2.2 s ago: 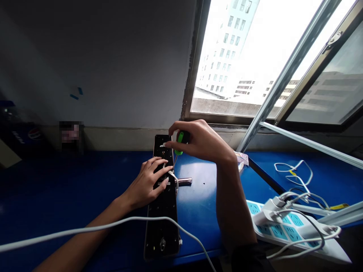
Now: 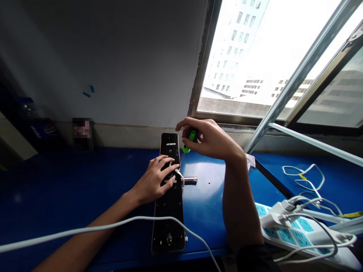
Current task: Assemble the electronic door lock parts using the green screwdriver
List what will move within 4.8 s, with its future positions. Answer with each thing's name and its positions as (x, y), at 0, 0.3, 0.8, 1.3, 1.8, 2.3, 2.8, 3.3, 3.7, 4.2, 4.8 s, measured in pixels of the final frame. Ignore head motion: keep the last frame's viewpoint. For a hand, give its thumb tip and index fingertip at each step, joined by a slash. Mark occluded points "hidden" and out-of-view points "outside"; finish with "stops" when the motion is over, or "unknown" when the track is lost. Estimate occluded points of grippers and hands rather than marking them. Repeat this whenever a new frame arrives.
right hand: (184, 141)/(177, 133) (193, 139)/(182, 130) (187, 143)/(178, 135) (187, 144)/(178, 135) (184, 143)/(178, 137) (184, 142)/(177, 137) (183, 142)/(177, 135) (188, 141)/(178, 131) stops

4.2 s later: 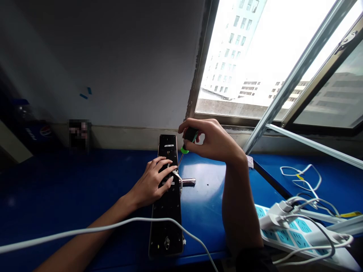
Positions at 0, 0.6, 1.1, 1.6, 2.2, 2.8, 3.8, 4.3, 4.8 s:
green and black screwdriver: (187, 145) (187, 146) (193, 143) (229, 152) (237, 157) (213, 148) (161, 153) (161, 157) (158, 159)
left hand: (170, 178)/(176, 168) (171, 178)/(177, 168) (175, 176)/(179, 165) (198, 174)/(199, 180) (203, 179)/(207, 183) (171, 165)/(180, 162) (156, 181)/(163, 176) (160, 187)/(165, 173) (160, 188)/(165, 173)
right hand: (188, 143)/(179, 137) (188, 143)/(179, 137) (196, 141)/(186, 133) (227, 146)/(222, 142) (235, 153)/(232, 149) (212, 145)/(209, 139) (156, 151)/(156, 142) (156, 149)/(153, 150) (156, 155)/(140, 148)

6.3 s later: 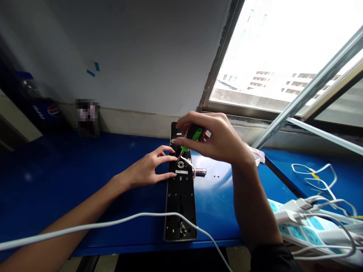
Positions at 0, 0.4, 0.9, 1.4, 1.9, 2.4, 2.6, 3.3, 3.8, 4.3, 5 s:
green and black screwdriver: (189, 143) (190, 142) (193, 140) (193, 141) (190, 138) (209, 130) (234, 135) (254, 150) (253, 151) (246, 149) (207, 146)
left hand: (174, 175)/(178, 161) (174, 175)/(179, 160) (174, 175)/(179, 160) (175, 175)/(178, 160) (175, 174)/(178, 161) (180, 164)/(180, 164) (198, 159)/(199, 162) (212, 172)/(215, 176) (211, 171)/(220, 177) (214, 166)/(220, 171) (176, 176)/(188, 170)
right hand: (183, 140)/(177, 130) (184, 137)/(178, 129) (191, 138)/(178, 124) (189, 137)/(180, 128) (194, 137)/(181, 123) (211, 129)/(204, 113) (233, 133)/(226, 119) (253, 147)/(247, 138) (252, 147)/(247, 137) (246, 147)/(238, 139) (210, 145)/(199, 135)

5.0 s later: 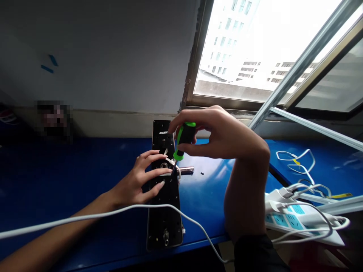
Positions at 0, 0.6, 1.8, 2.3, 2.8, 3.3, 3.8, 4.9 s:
green and black screwdriver: (181, 149) (173, 145) (182, 148) (184, 148) (185, 148) (183, 149) (179, 156) (178, 160)
right hand: (183, 148)/(171, 137) (176, 145)/(159, 132) (163, 152)/(176, 153) (172, 150)/(171, 150) (169, 149)/(169, 144) (166, 147)/(164, 140) (158, 157)/(162, 143) (161, 159)/(157, 155)

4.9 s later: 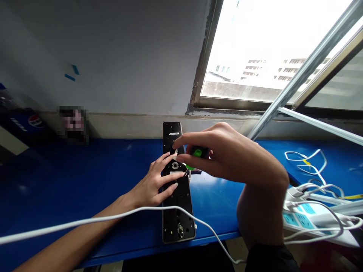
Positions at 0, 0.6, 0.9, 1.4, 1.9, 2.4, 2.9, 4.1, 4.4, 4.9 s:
green and black screwdriver: (194, 159) (199, 157) (200, 156) (198, 163) (196, 154) (200, 158) stops
right hand: (180, 158)/(175, 155) (189, 154)/(183, 139) (188, 157)/(194, 134) (191, 169)/(186, 147) (189, 158)/(191, 151) (192, 155)/(186, 153) (192, 162)/(176, 149) (191, 163)/(183, 155) (192, 165)/(184, 154) (195, 165)/(181, 150)

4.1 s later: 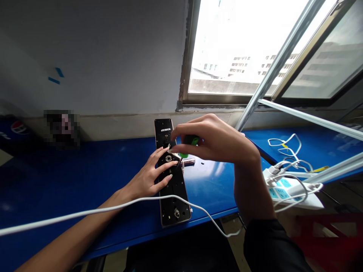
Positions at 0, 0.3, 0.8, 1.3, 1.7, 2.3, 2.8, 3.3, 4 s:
green and black screwdriver: (188, 148) (188, 146) (186, 147) (187, 146) (195, 140) (195, 143) (195, 144) (194, 143) (230, 141)
left hand: (168, 176)/(176, 163) (168, 176)/(176, 162) (168, 176)/(176, 163) (168, 176)/(176, 163) (173, 174)/(176, 165) (176, 167)/(176, 168) (175, 168)/(177, 168) (175, 167)/(176, 168) (198, 156)/(200, 159)
right hand: (178, 149)/(172, 144) (180, 152)/(173, 143) (183, 152)/(169, 140) (183, 147)/(173, 141) (196, 139)/(183, 130) (196, 142)/(180, 135) (195, 143)/(181, 135) (193, 143)/(180, 135) (226, 140)/(218, 127)

